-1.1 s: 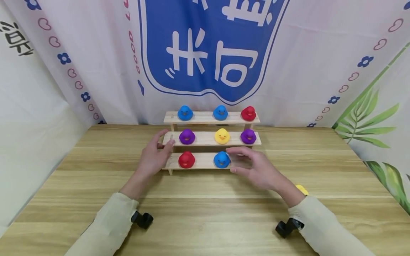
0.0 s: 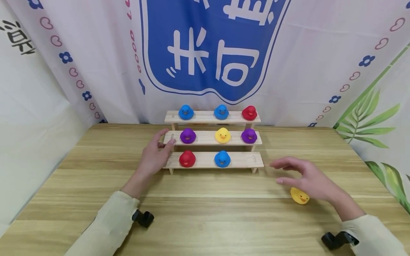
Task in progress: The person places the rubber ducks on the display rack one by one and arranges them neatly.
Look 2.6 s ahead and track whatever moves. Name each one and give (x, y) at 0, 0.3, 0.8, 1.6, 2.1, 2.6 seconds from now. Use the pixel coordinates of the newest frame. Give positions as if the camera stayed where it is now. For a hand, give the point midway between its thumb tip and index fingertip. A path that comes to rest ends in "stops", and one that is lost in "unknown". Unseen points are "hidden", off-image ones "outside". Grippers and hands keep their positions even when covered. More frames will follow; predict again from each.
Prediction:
yellow rubber duck: (300, 195) (300, 195) (300, 194) (298, 190) (288, 175) (269, 160)
right hand: (267, 171) (277, 176) (289, 186) (293, 192) (282, 175) (264, 160)

